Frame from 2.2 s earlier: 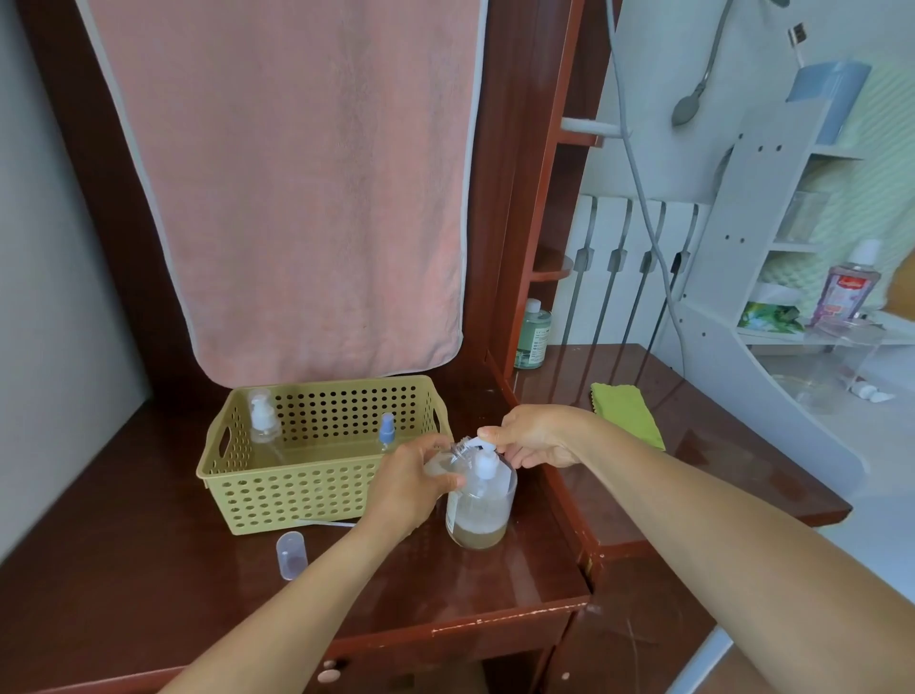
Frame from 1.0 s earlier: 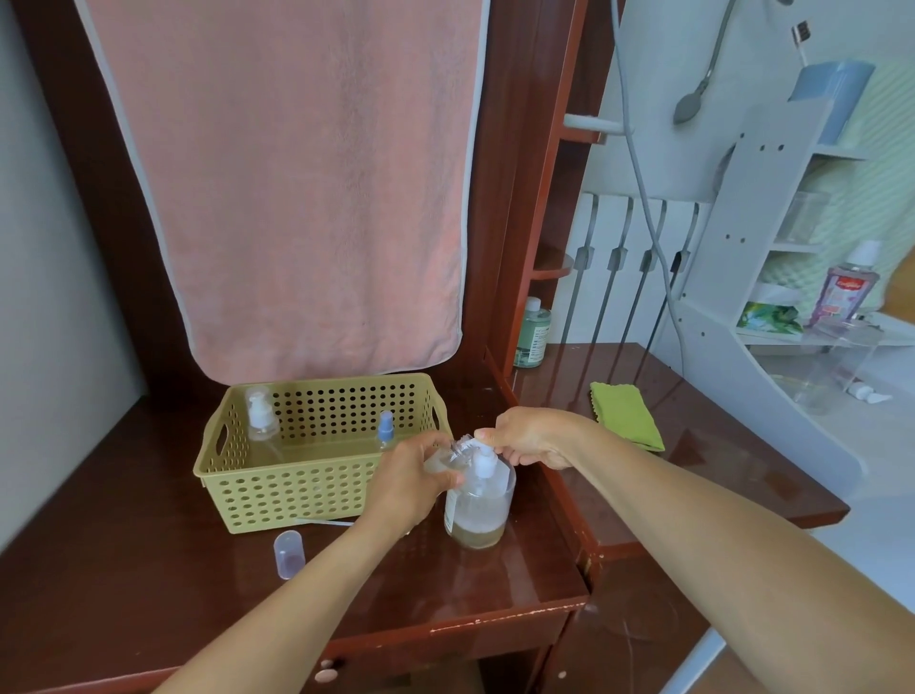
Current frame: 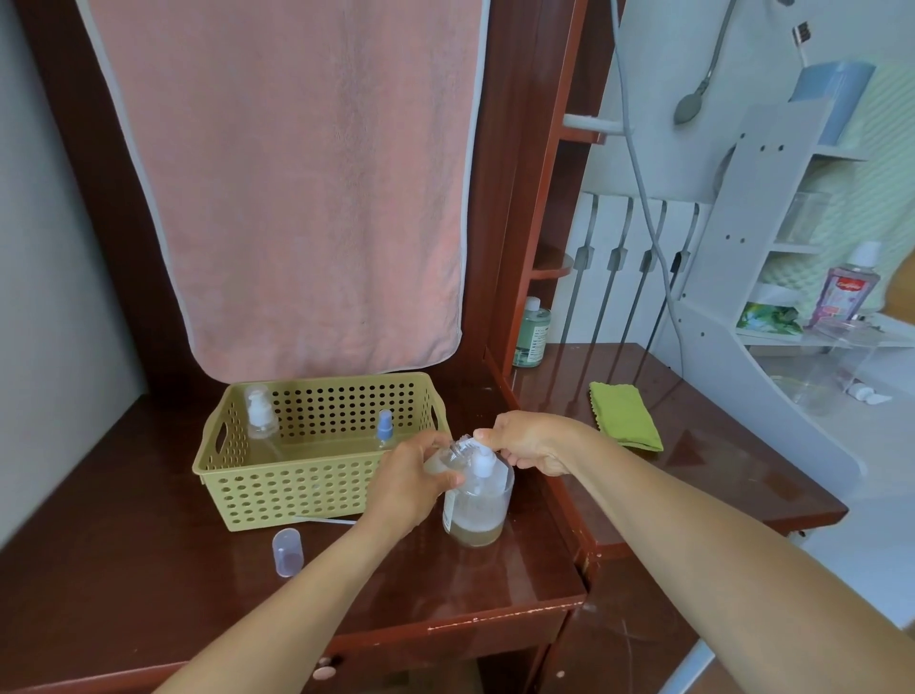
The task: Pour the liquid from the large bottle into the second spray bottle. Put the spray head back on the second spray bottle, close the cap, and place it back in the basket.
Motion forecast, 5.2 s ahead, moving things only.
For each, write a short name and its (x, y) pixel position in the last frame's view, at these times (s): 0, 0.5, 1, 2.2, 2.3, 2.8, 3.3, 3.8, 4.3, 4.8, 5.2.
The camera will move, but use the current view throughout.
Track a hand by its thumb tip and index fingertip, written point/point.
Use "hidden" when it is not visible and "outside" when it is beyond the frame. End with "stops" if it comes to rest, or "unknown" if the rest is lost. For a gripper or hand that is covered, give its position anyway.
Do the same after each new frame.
tall clear spray bottle: (437, 461) (437, 462) (437, 461) (323, 493) (323, 497) (328, 491) (341, 488) (373, 507) (363, 502) (333, 498) (313, 497)
white spray head with tube: hidden hidden hidden (384, 529) (381, 530) (503, 458) (491, 422) (401, 438) (388, 437) (360, 417) (341, 421)
left hand: (464, 475)/(456, 447) (463, 475)/(455, 444) (464, 472)/(456, 445) (343, 479)/(335, 443) (343, 482)/(335, 446) (352, 486)/(342, 438) (378, 502)/(368, 448) (409, 502)/(400, 447) (402, 496)/(391, 439) (376, 480)/(364, 429) (354, 480)/(345, 429)
right hand: (474, 431)/(489, 442) (473, 432)/(491, 442) (474, 430)/(489, 444) (377, 535)/(385, 505) (375, 536)/(382, 507) (484, 474)/(484, 460) (476, 442)/(467, 426) (376, 464)/(388, 448) (373, 459)/(363, 431) (335, 442)/(333, 381) (320, 442)/(310, 412)

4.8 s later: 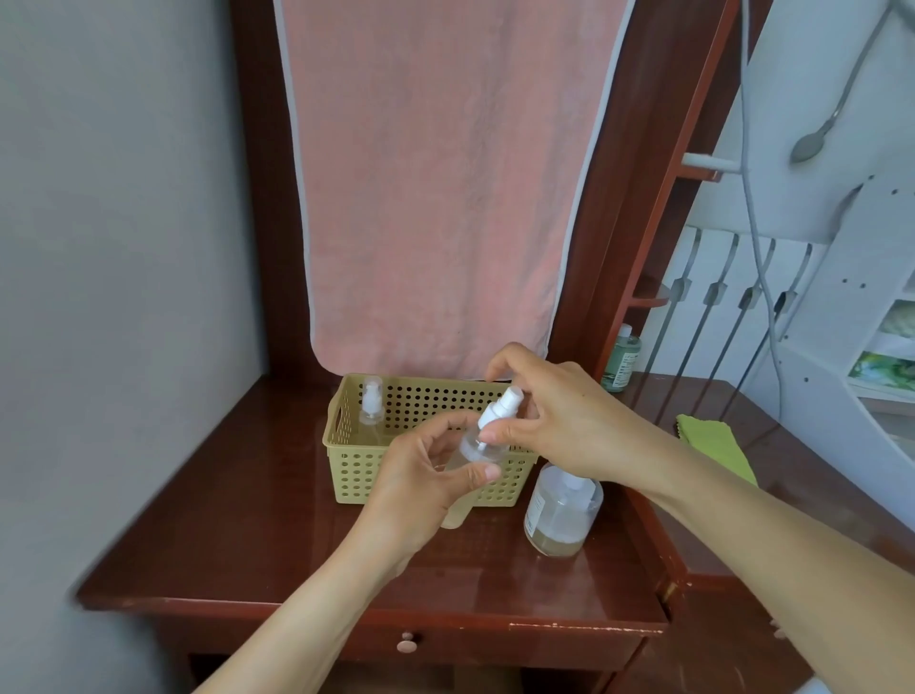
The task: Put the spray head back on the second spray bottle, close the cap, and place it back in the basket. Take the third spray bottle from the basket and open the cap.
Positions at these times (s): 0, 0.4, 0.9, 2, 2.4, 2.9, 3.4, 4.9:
tall clear spray bottle: (469, 478) (452, 474) (429, 461) (381, 473) (470, 475) (476, 467) (433, 394) (424, 427)
white spray head with tube: (497, 412) (481, 412) (456, 398) (398, 413) (495, 417) (502, 396) (453, 350) (426, 401)
large clear plastic cap: (395, 533) (395, 533) (395, 533) (441, 471) (513, 381) (508, 383) (457, 340) (427, 391)
small clear spray bottle: (475, 443) (475, 443) (475, 443) (475, 443) (475, 443) (475, 443) (475, 443) (465, 425)
left hand: (507, 469)/(498, 423) (487, 466)/(482, 421) (468, 451)/(458, 407) (408, 457)/(399, 417) (497, 459)/(493, 415) (501, 436)/(501, 407) (416, 468)/(409, 438) (417, 462)/(417, 432)
right hand: (476, 430)/(476, 378) (464, 428)/(457, 402) (440, 415)/(431, 373) (417, 467)/(430, 450) (491, 387)/(493, 355) (475, 405)/(495, 350) (438, 366)/(451, 326) (479, 408)/(474, 399)

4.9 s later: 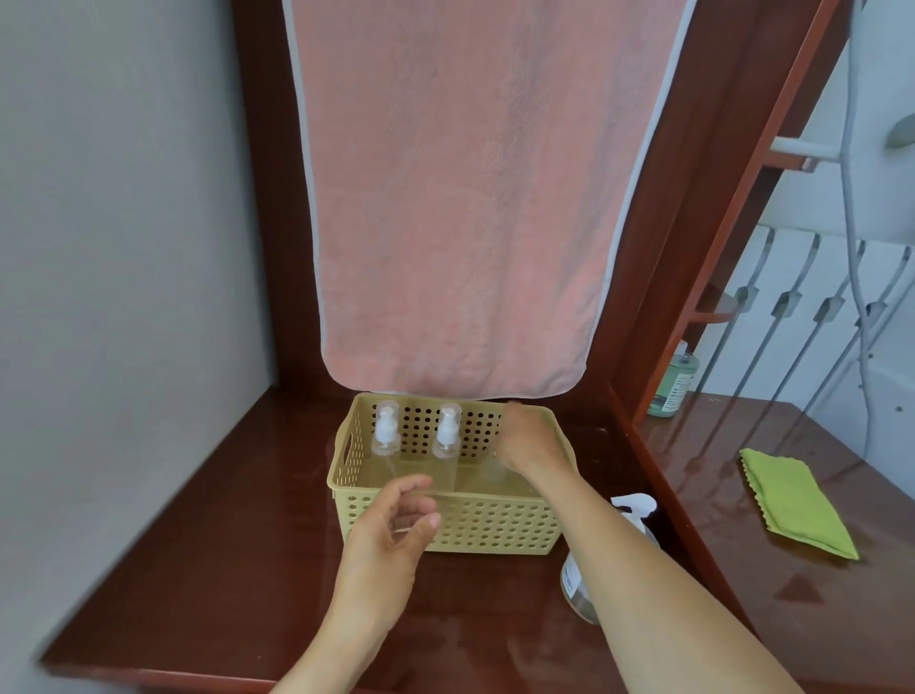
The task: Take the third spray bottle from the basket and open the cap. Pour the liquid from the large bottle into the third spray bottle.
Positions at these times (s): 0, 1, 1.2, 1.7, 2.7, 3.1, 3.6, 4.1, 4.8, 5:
small clear spray bottle: (496, 467) (509, 627) (494, 623) (429, 579) (471, 601) (458, 596) (429, 584) (388, 558) (486, 563) (572, 547)
blue spray head with tube: hidden (548, 593) (530, 593) (462, 548) (542, 590) (532, 589) (561, 563) (475, 653) (485, 649) (485, 649)
small clear plastic cap: hidden (556, 541) (544, 544) (475, 579) (482, 602) (482, 602) (482, 602) (482, 602) (482, 602) hidden
left hand: (439, 518)/(440, 482) (541, 605)/(545, 556) (516, 604)/(516, 555) (464, 565)/(465, 521) (510, 593)/(490, 534) (499, 591)/(479, 541) (460, 588)/(445, 544) (415, 559)/(405, 510) (500, 568)/(487, 518) (579, 550)/(564, 508)
right hand: (511, 441)/(505, 429) (537, 545)/(544, 556) (526, 545)/(530, 561) (478, 591)/(467, 581) (488, 556)/(493, 532) (476, 558)/(477, 533) (524, 533)/(511, 513) (464, 627)/(458, 615) (659, 509)/(654, 497) (664, 468)/(653, 484)

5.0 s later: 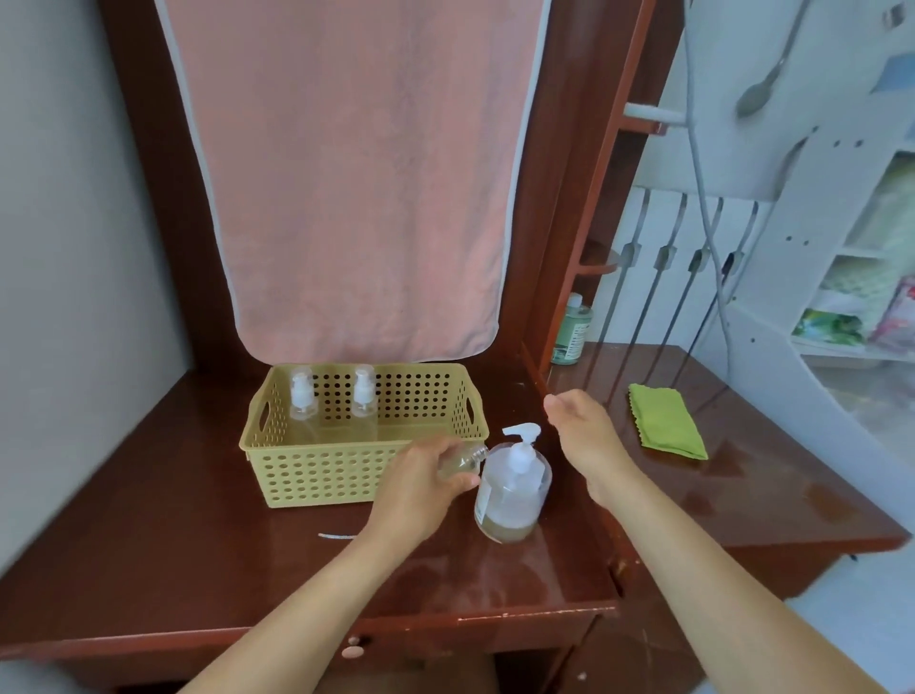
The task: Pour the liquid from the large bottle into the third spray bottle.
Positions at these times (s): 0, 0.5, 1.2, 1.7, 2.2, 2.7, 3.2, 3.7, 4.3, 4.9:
small clear spray bottle: (457, 459) (483, 440) (486, 447) (486, 452) (489, 451) stops
left hand: (477, 470)/(466, 439) (503, 449)/(495, 423) (506, 454)/(498, 435) (508, 459)/(495, 446) (509, 460)/(492, 458) (512, 455)/(497, 444) (513, 452)/(494, 448) (514, 452)/(487, 453) (509, 461)/(487, 461) (515, 453)/(502, 447)
right hand: (550, 396)/(544, 412) (524, 409)/(522, 433) (519, 417)/(522, 431) (519, 425)/(522, 439) (521, 425)/(523, 438) (522, 425)/(523, 436) (524, 420)/(526, 428) (527, 421)/(528, 429) (518, 428)/(521, 437) (525, 422)/(527, 430)

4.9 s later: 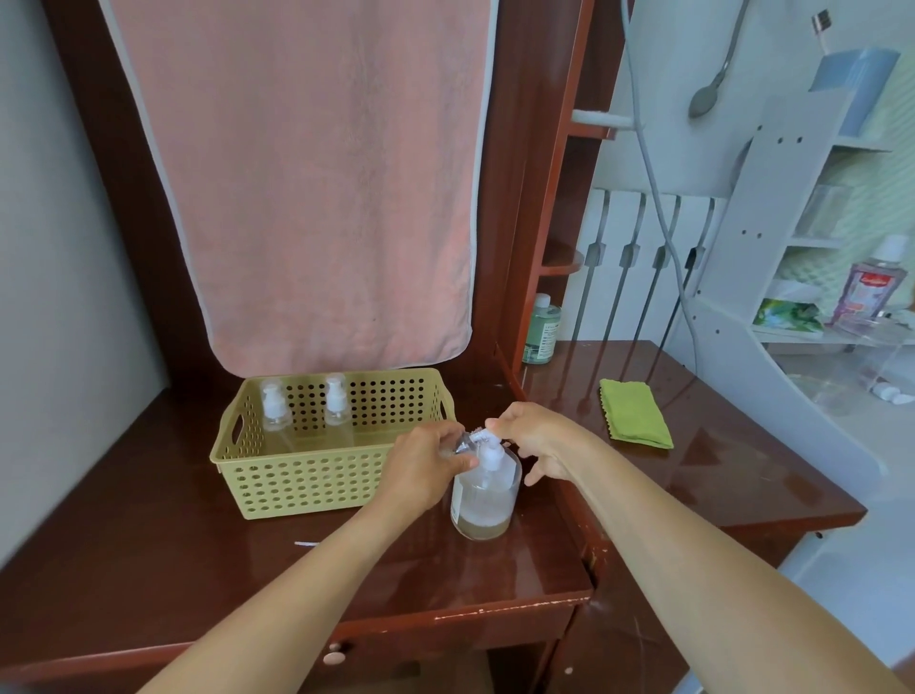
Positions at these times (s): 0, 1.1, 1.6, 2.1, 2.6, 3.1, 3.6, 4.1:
left hand: (477, 453)/(463, 448) (475, 461)/(461, 452) (476, 460)/(464, 442) (476, 461)/(465, 438) (472, 453)/(462, 428) (473, 447)/(463, 422) (470, 459)/(461, 423) (470, 461)/(464, 433)

